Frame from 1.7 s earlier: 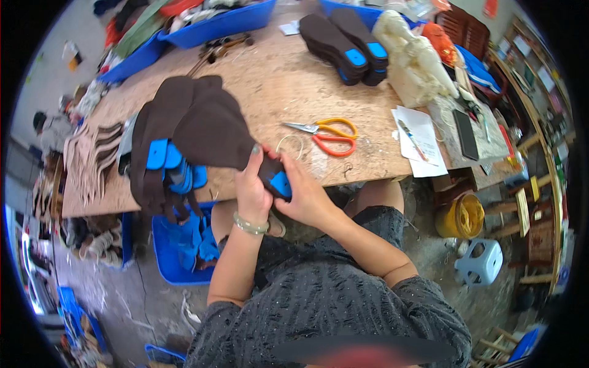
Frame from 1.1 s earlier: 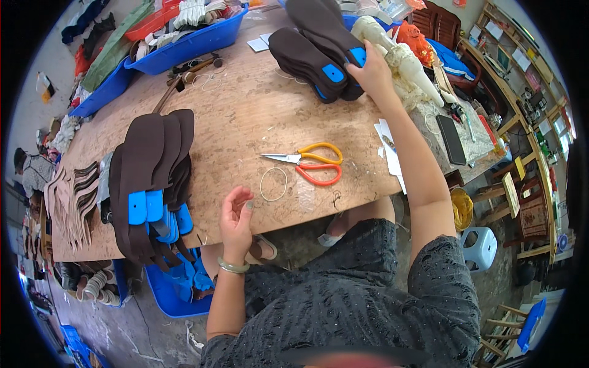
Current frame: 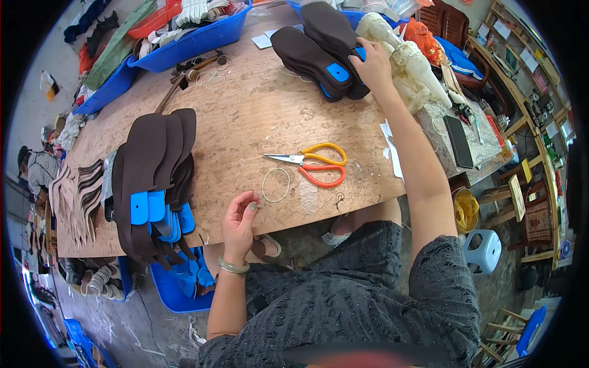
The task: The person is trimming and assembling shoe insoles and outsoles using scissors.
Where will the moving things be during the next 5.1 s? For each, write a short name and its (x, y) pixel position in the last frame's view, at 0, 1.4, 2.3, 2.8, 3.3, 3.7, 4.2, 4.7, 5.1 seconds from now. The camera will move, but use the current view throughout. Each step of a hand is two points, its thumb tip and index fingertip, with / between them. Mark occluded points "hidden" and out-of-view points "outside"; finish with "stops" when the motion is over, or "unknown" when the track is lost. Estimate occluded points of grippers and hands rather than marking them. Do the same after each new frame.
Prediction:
brown insole with blue heel plate: (333, 32) (332, 35) (335, 48) stops
brown insole with blue heel plate: (144, 166) (144, 166) (236, 197) (248, 236) (260, 246) (257, 243) (264, 244) (260, 259) (253, 234)
left hand: (253, 205)/(252, 193) (251, 204)/(251, 193) (225, 202)/(219, 186) (236, 239)/(238, 220) (249, 247)/(249, 226) (255, 247)/(245, 228) (257, 243)/(250, 226) (260, 253)/(257, 216) (261, 245)/(249, 220)
right hand: (352, 56)/(358, 39) (347, 52)/(355, 36) (265, 206)/(257, 163) (269, 226)/(264, 222) (287, 230)/(287, 238) (272, 244)/(279, 236) (285, 232)/(274, 218) (289, 248)/(279, 222) (271, 239)/(278, 237)

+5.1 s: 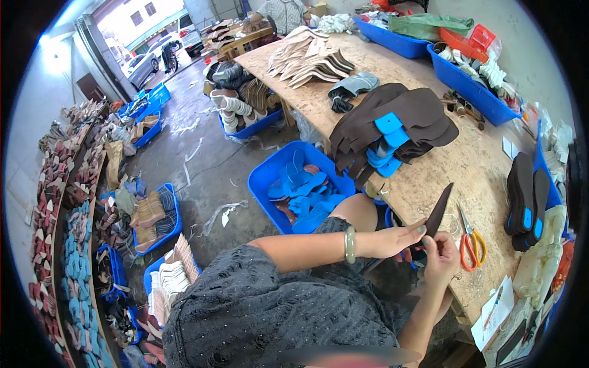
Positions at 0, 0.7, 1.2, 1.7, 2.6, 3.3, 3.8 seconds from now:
brown insole with blue heel plate: (433, 221) (427, 210) (436, 214) (487, 165) (489, 188) stops
brown insole with blue heel plate and pink underside: (418, 118) (418, 118) (418, 118) (418, 118) (410, 109) (459, 167) (420, 186)
left hand: (422, 232)/(424, 215) (428, 213)/(432, 227) (429, 198)/(441, 203) (422, 117)/(420, 103) (405, 106)/(396, 90) (446, 154)/(438, 147) (436, 213)/(439, 198)
right hand: (426, 238)/(430, 242) (441, 249)/(440, 238) (408, 252)/(409, 236) (476, 197)/(487, 196) (431, 226)/(437, 218) (461, 194)/(460, 186) (431, 227)/(443, 215)

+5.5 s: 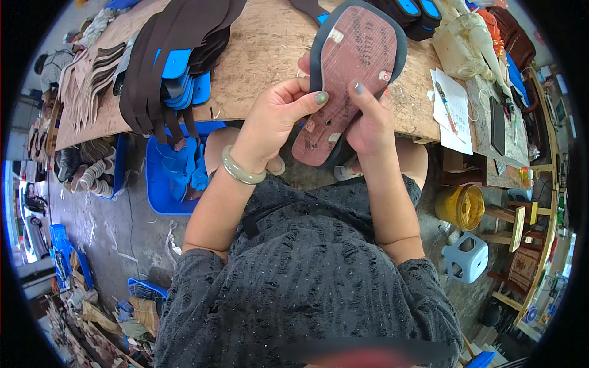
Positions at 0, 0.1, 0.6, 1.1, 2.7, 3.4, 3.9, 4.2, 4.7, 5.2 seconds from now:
brown insole with blue heel plate and pink underside: (348, 85) (350, 88) (374, 61) (311, 70) (253, 80) (246, 67) (234, 75) (233, 79) (210, 84) (194, 102)
left hand: (324, 98)/(329, 91) (326, 98)/(331, 94) (324, 106)/(326, 79) (243, 51)/(285, 67) (243, 90)/(261, 79) (245, 76)/(255, 72) (237, 68)/(265, 60) (240, 69)/(258, 56) (233, 101)/(245, 52) (197, 116)/(200, 51)
right hand: (352, 80)/(331, 58) (361, 86)/(332, 57) (343, 68)/(336, 47) (338, 39)/(279, 46) (269, 64)/(259, 66) (274, 107)/(261, 89) (300, 138)/(270, 122) (306, 142)/(292, 139) (309, 125)/(288, 101) (297, 138)/(290, 128)

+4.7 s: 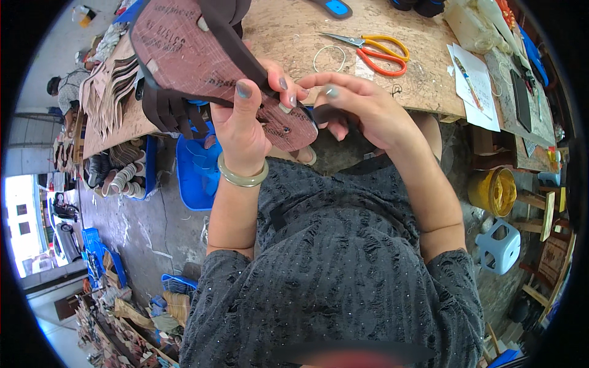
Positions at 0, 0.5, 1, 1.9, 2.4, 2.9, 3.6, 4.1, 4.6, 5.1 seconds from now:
brown insole with blue heel plate and pink underside: (221, 74) (206, 90) (195, 99) (295, 120) (278, 130) (287, 139) (304, 135) (306, 137) (298, 137) (302, 139)
left hand: (241, 84)/(250, 40) (207, 101)/(205, 44) (186, 106)/(183, 52) (303, 137)/(295, 94) (325, 113)/(324, 105) (328, 104)/(331, 106) (307, 90)/(329, 97) (310, 106)/(316, 86) (264, 100)/(298, 90) (288, 103)/(306, 102)
right hand: (324, 103)/(303, 84) (314, 117)/(306, 109) (310, 123)/(302, 113) (326, 111)/(328, 104) (344, 55)/(334, 44) (346, 63)/(346, 52) (327, 64)/(324, 55) (334, 92)/(321, 85) (318, 115)/(311, 107) (310, 119)/(305, 116)

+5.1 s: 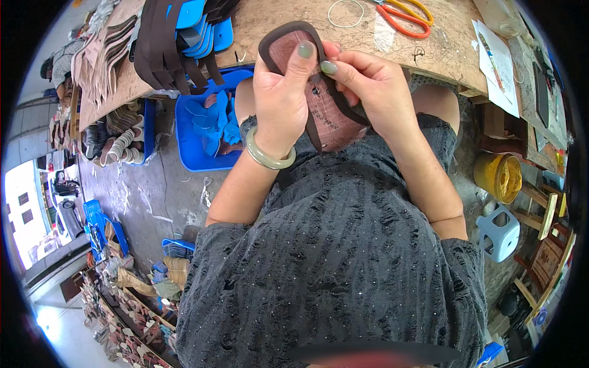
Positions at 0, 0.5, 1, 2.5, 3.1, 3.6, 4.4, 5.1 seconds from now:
brown insole with blue heel plate and pink underside: (318, 90) (317, 100) (303, 83) (316, 115) (303, 106) (308, 99) (278, 136) (304, 80)
scissors with orange and yellow handles: (390, 7) (390, 7) (387, 4) (376, 164) (403, 144) (419, 13) (425, 18) (425, 18)
left hand: (304, 47)/(324, 49) (314, 62)/(313, 60) (298, 51)/(295, 39) (353, 133)/(338, 143) (323, 99)/(309, 77) (273, 50)/(286, 48) (220, 93)/(239, 86) (294, 41)/(301, 39)
right hand: (327, 69)/(321, 66) (340, 66)/(328, 57) (403, 10)/outside (357, 221)/(362, 130) (383, 169)/(390, 122) (416, 22)/(415, 13) (285, 113)/(273, 91) (326, 78)/(325, 64)

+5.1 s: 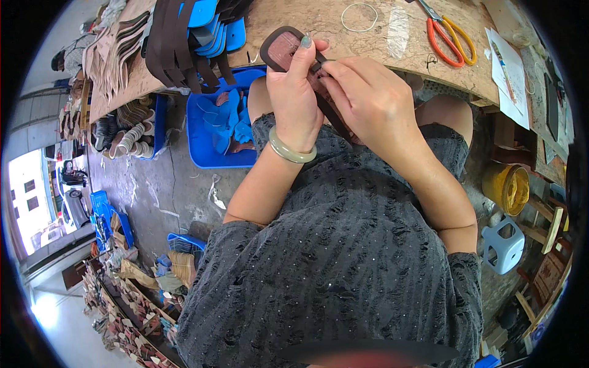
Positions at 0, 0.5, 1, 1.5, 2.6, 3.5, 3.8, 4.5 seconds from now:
brown insole with blue heel plate and pink underside: (315, 85) (317, 89) (309, 97) (313, 92) (313, 88) (318, 92) (332, 95) (335, 99)
left hand: (306, 45)/(313, 44) (294, 51)/(303, 49) (280, 62)/(293, 56) (293, 57)/(305, 54) (303, 60)/(311, 40) (305, 50)/(323, 52) (321, 48)/(345, 52) (303, 21)/(356, 48)
right hand: (337, 84)/(336, 70) (340, 64)/(338, 62) (337, 58)/(329, 60) (340, 71)/(336, 63) (339, 75)/(334, 62) (339, 88)/(325, 98) (335, 91)/(334, 102) (373, 49)/(360, 45)

